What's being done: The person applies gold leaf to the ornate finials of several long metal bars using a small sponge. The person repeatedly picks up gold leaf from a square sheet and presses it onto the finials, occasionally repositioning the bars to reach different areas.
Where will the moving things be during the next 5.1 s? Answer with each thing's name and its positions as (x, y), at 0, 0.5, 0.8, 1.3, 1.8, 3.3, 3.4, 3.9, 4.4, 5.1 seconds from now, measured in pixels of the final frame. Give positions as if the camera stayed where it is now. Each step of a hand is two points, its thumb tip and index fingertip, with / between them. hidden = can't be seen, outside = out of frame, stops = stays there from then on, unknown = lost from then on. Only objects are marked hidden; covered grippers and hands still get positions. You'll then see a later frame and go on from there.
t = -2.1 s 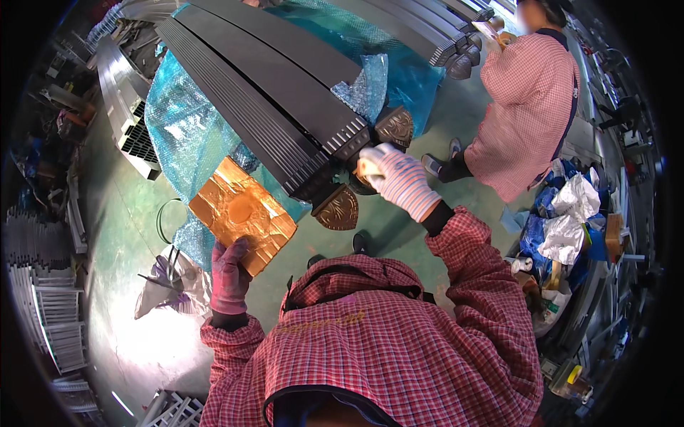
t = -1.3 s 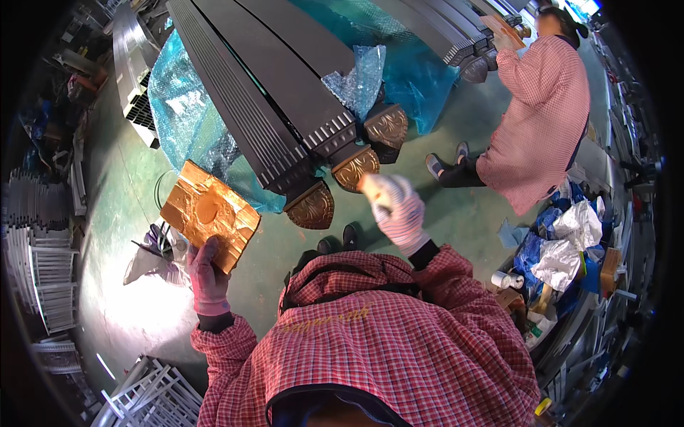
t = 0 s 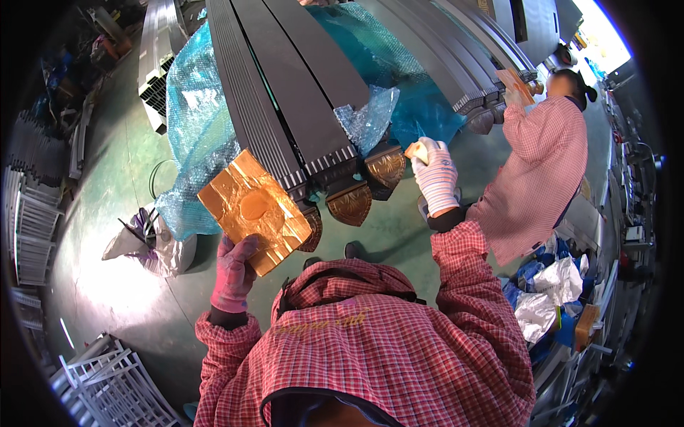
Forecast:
square gold-coated sheet: (254, 211) (256, 212) (252, 216) (248, 216) (261, 226) (130, 227) (129, 219) (113, 214) (105, 217) (113, 202)
small sponge: (417, 152) (383, 161) (386, 177) (418, 187) (350, 173) hidden hidden hidden hidden hidden
long gray metal bar with finial: (248, 91) (248, 91) (248, 91) (248, 91) (248, 91) (237, 65) (236, 63) (218, 79) (214, 92) (230, 115)
small bubble wrap strip: hidden hidden hidden hidden hidden hidden hidden (253, 162) (253, 162) (280, 165)
left hand: (254, 239)/(249, 216) (255, 243)/(246, 220) (252, 246)/(242, 224) (252, 244)/(242, 222) (267, 256)/(258, 231) (132, 247)/(134, 233) (131, 239)/(133, 226) (114, 234)/(117, 222) (103, 234)/(108, 227) (109, 223)/(115, 209)
right hand: (406, 160)/(410, 143) (393, 164)/(393, 146) (394, 183)/(395, 162) (411, 196)/(415, 175) (358, 188)/(359, 163) (259, 128)/(276, 86) (257, 129)/(273, 87) (237, 157)/(242, 118) (237, 162)/(246, 132) (248, 173)/(274, 151)

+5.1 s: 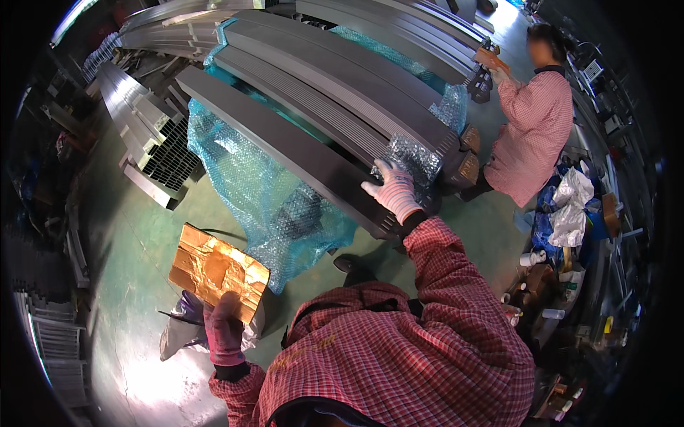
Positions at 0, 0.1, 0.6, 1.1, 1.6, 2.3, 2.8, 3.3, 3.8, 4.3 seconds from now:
square gold-coated sheet: (219, 271) (222, 268) (251, 260) (291, 253) (384, 247) (400, 267) (409, 265) (401, 273) (339, 297) (313, 305)
small sponge: hidden hidden hidden hidden hidden (457, 217) (448, 240) (437, 242) (433, 219) (411, 234)
small bubble wrap strip: (411, 161) (404, 165) (374, 156) hidden hidden hidden hidden hidden hidden hidden
left hand: (227, 298)/(220, 281) (229, 294)/(225, 276) (255, 288)/(251, 273) (303, 279)/(289, 265) (387, 274)/(380, 254) (407, 291)/(397, 272) (416, 289)/(404, 270) (404, 297)/(393, 277) (352, 319)/(338, 305) (328, 326)/(316, 313)
right hand: (365, 185)/(379, 159) (412, 179)/(424, 163) (382, 188)/(387, 181) (421, 245)/(415, 243) (408, 247)/(389, 236) (461, 229)/(459, 215) (448, 252)/(444, 229) (438, 250)/(435, 233) (427, 230)/(427, 216) (416, 236)/(414, 225)

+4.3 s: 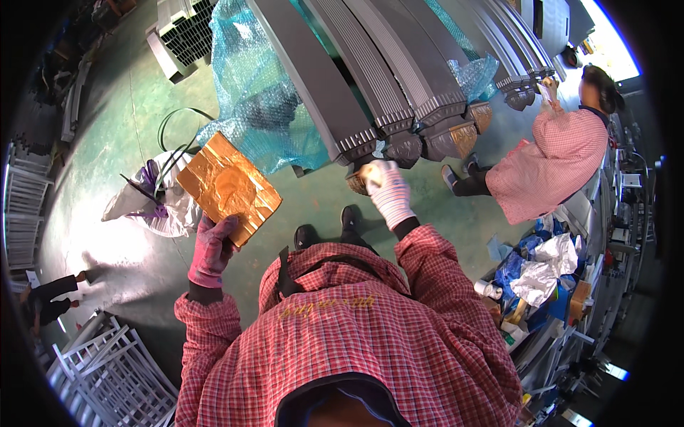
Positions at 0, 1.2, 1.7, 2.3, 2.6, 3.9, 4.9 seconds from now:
square gold-coated sheet: (229, 189) (250, 169) (258, 161) (260, 162) (262, 162) (323, 166) (283, 166)
small sponge: (370, 174) (380, 197) (380, 186) (374, 174) (372, 185) (415, 161) (418, 149)
left hand: (231, 217)/(229, 200) (245, 197)/(245, 179) (253, 192)/(252, 174) (256, 192)/(256, 174) (256, 193)/(257, 174) (314, 196)/(316, 178) (282, 196)/(279, 179)
right hand: (374, 179)/(378, 166) (377, 203)/(385, 190) (382, 193)/(393, 182) (374, 185)/(379, 168) (380, 190)/(388, 176) (407, 169)/(416, 148) (411, 156)/(417, 139)

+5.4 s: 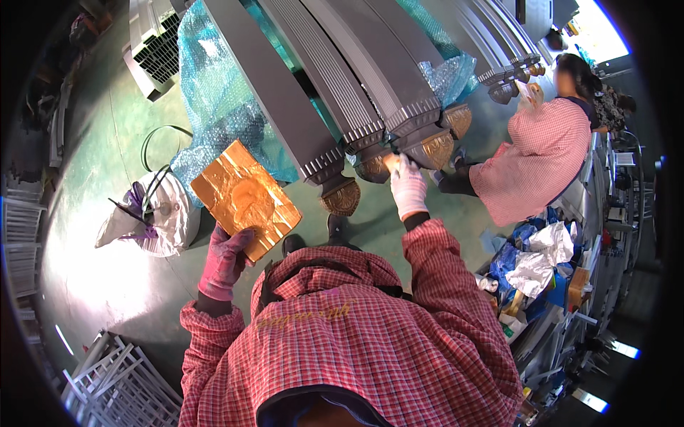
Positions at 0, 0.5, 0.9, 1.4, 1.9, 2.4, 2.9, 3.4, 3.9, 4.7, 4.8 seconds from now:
square gold-coated sheet: (246, 200) (246, 194) (239, 199) (246, 196) (296, 197) (284, 199) (237, 210) (235, 207) stops
small sponge: (392, 162) (395, 160) (391, 175) (375, 188) (348, 183) (394, 163) (360, 166) (390, 155) (376, 193) (368, 159) (381, 161)
left hand: (247, 230)/(244, 211) (245, 227)/(242, 206) (238, 229)/(234, 208) (245, 228)/(243, 206) (292, 227)/(293, 204) (281, 230)/(280, 208) (240, 240)/(235, 220) (236, 239)/(232, 219) (235, 230)/(233, 211) (235, 235)/(235, 215) (237, 236)/(236, 216)
right hand: (393, 171)/(403, 155) (389, 169)/(400, 153) (405, 174)/(401, 167) (389, 185)/(379, 179) (344, 196)/(350, 167) (381, 176)/(387, 158) (368, 166)/(372, 156) (382, 165)/(388, 151) (370, 198)/(374, 183) (372, 167)/(377, 152) (377, 172)/(382, 156)

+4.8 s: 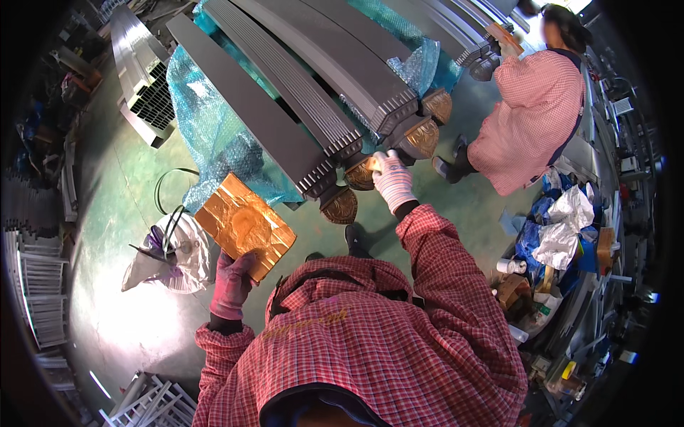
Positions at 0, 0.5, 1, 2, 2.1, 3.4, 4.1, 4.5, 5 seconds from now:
square gold-coated sheet: (245, 226) (258, 218) (254, 236) (201, 257) (200, 258) (200, 272) (205, 259) (210, 253) (210, 247)
small sponge: (375, 163) (377, 180) (279, 202) hidden hidden hidden hidden hidden hidden
long gray metal bar with finial: (249, 105) (249, 105) (249, 105) (233, 105) (232, 105) (204, 104) (214, 110) stops
long gray metal bar with finial: (286, 78) (286, 78) (286, 78) (286, 78) (286, 78) (286, 78) (266, 64) (260, 70) (251, 77)
left hand: (248, 255)/(246, 237) (258, 248)/(255, 229) (258, 268)/(255, 246) (210, 282)/(210, 273) (209, 283)/(210, 274) (211, 292)/(211, 282) (215, 283)/(216, 275) (218, 275)/(220, 267) (218, 271)/(219, 262)
right hand: (374, 174)/(376, 158) (380, 187)/(381, 170) (286, 207)/(282, 202) (302, 185)/(318, 136) (301, 185)/(318, 136) (265, 190)/(271, 143) (323, 145)/(341, 102) (311, 158)/(323, 118) (303, 166)/(314, 126)

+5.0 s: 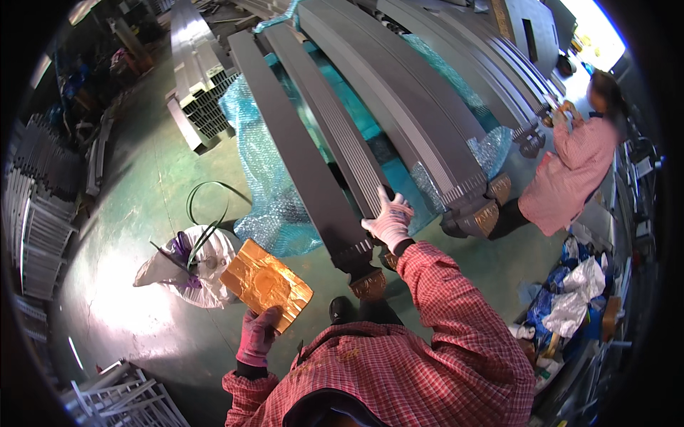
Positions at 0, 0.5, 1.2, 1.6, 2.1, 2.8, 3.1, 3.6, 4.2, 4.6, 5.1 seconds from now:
square gold-coated sheet: (266, 284) (266, 284) (268, 281) (272, 278) (282, 273) (286, 272) (279, 278) (348, 273) (322, 298) (282, 305) (262, 317)
long gray metal bar with finial: (291, 144) (291, 144) (291, 144) (291, 144) (291, 144) (291, 144) (291, 144) (291, 144) (291, 144) (291, 144) (306, 172)
long gray metal bar with finial: (331, 120) (336, 136) stops
long gray metal bar with finial: (404, 98) (410, 100) (387, 117) (379, 125) (368, 124) (367, 128) (366, 130) (384, 144) stops
left hand: (271, 310)/(271, 300) (269, 307)/(269, 298) (272, 308)/(274, 298) (274, 304)/(277, 297) (283, 299)/(286, 291) (288, 299)/(290, 290) (283, 305)/(286, 296) (350, 303)/(351, 291) (332, 331)/(328, 315) (297, 333)/(292, 318) (276, 341)/(272, 328)
right hand: (368, 221)/(385, 184) (452, 189)/(485, 166) (413, 211)/(450, 178) (413, 229)/(451, 195) (412, 228)/(444, 198) (412, 222)/(426, 204) (418, 214)/(421, 207) (464, 231)/(475, 216) (436, 256)/(454, 229) (387, 280)/(381, 273) (363, 233)/(344, 240)

